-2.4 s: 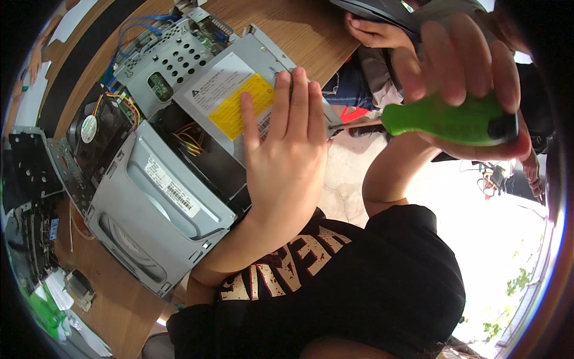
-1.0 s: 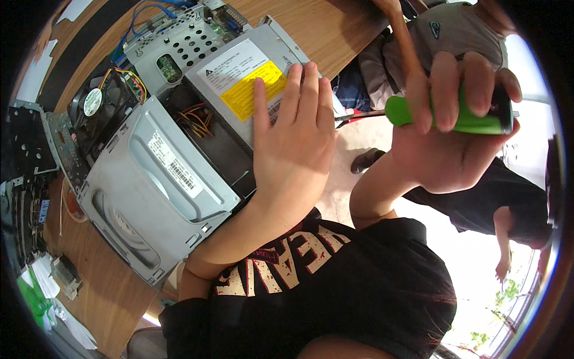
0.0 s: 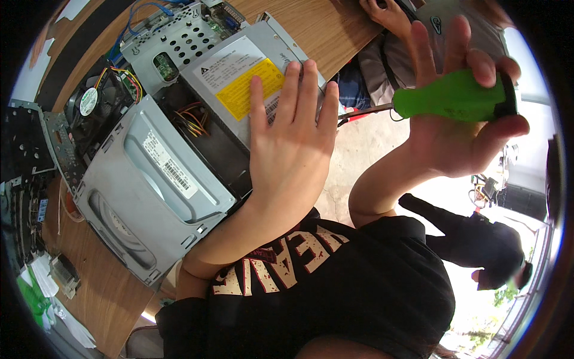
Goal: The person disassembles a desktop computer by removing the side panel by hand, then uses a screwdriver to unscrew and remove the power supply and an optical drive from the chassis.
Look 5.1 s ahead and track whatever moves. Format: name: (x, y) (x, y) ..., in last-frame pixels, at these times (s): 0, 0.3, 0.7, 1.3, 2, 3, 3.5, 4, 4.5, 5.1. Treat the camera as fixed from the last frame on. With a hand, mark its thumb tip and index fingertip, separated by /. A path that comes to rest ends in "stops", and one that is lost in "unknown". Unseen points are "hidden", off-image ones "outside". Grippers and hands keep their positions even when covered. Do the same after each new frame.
green-handled screwdriver: (435, 99) (456, 108) (437, 89) (433, 93) (453, 113) (447, 180) (461, 126) (444, 56) (453, 89) (450, 106)
right hand: (532, 134)/(509, 55) (515, 177)/(512, 78) (513, 124)/(494, 42) (525, 142)/(519, 65) (492, 172)/(513, 66) (474, 220)/(477, 220) (501, 154)/(500, 65) unknown

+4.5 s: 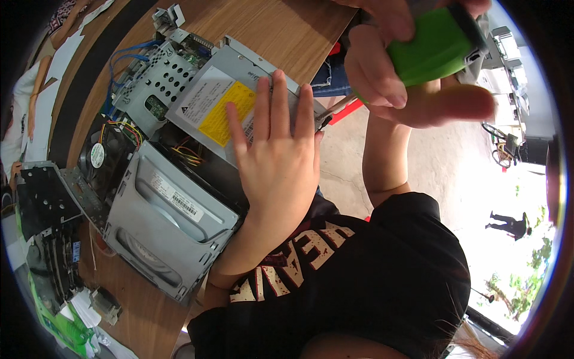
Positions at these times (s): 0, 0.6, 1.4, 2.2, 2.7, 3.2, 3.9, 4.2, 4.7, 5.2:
green-handled screwdriver: (417, 56) (402, 82) (381, 51) (386, 65) (415, 53) (474, 85) (406, 76) (400, 64) (400, 59) outside
left hand: (314, 135)/(303, 91) (307, 126)/(299, 111) (283, 111)/(270, 99) (274, 109)/(261, 96) (278, 112)/(263, 97) (298, 121)/(290, 113) (155, 288)/(154, 290) (119, 283)/(117, 281) (107, 235)/(103, 230) (107, 241)/(104, 236)

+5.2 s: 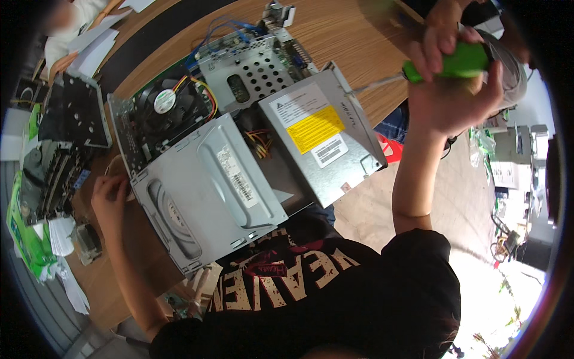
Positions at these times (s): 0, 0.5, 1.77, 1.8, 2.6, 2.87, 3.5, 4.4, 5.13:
green-handled screwdriver: (430, 68) (415, 50) (395, 55) (396, 57) (377, 17) (384, 25) (388, 26) (380, 32) (382, 43)
left hand: (120, 185)/(119, 179) (97, 182)/(95, 177) (350, 71)/(359, 62) (350, 72)/(359, 63) (373, 53)/(370, 47) (380, 63)/(368, 46) (389, 61)/(380, 37) (376, 67)/(364, 49) (386, 66)/(377, 52)
right hand: (499, 67)/(467, 40) (479, 39)/(437, 21) (484, 57)/(461, 61) (486, 58)/(467, 62) outside (388, 7)/outside (416, 11)/outside (412, 24)/outside (421, 14)/outside

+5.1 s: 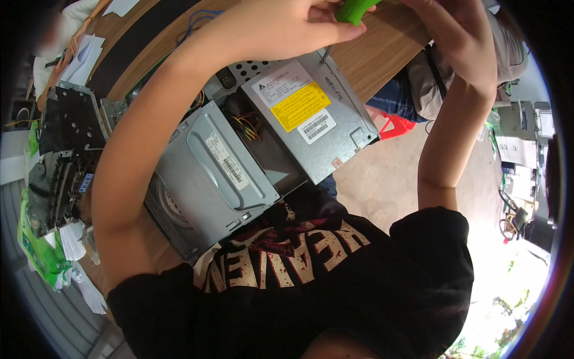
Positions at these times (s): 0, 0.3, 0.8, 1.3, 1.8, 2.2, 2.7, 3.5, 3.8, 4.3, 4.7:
green-handled screwdriver: (352, 11) (345, 15) (384, 35) (436, 52) (467, 140) (442, 137) (443, 135) (391, 149) (389, 168) (387, 152) (388, 155)
left hand: (365, 35)/(356, 23) (363, 33)/(353, 19) (309, 61)/(319, 45) (316, 63)/(312, 55) (293, 47)/(281, 39) (97, 191)/(94, 185) (120, 186)/(117, 181) (263, 125)/(264, 47) (329, 168)/(361, 72) (332, 156)/(369, 60) (333, 158)/(371, 65)

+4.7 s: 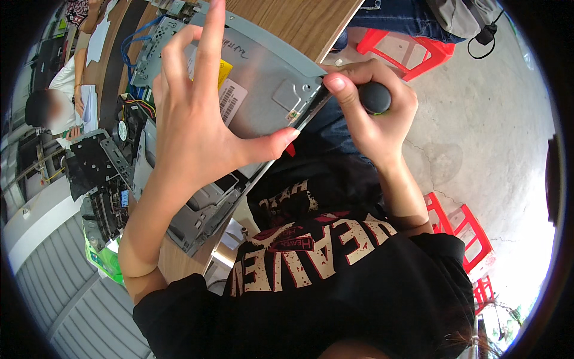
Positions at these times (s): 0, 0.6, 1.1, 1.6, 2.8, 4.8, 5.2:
green-handled screwdriver: (374, 99) (368, 100) (375, 102) (379, 100) outside hidden outside
left hand: (284, 126)/outside (280, 129)/(221, 15) (280, 130)/(229, 25) (283, 138)/(217, 31) (228, 178)/(209, 117) (175, 149)/(156, 103) (264, 147)/(267, 56)

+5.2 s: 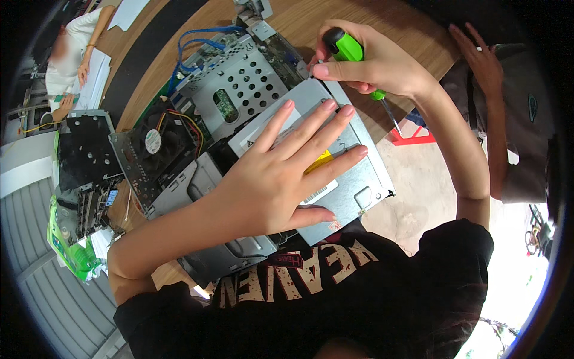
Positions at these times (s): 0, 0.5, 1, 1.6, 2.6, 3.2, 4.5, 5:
green-handled screwdriver: (357, 65) (356, 66) (379, 94) (375, 69) (338, 39) stops
grey power supply with yellow label: (314, 166) (310, 166) (304, 175) (291, 168) (304, 139) (313, 132) (307, 163) (304, 165)
left hand: (328, 219)/(360, 151) (323, 219)/(348, 145) (325, 215)/(318, 153) (266, 141)/(253, 110) (327, 116)/(319, 52) (322, 97)/(293, 54) (317, 120)/(290, 91) (329, 118)/(325, 48)
right hand: (312, 76)/(324, 64) (314, 70)/(325, 58) (353, 116)/(363, 100) (362, 25)/(360, 25) (379, 130)/(355, 99) (295, 34)/(292, 38) (316, 63)/(312, 72) (391, 155)/(365, 105)

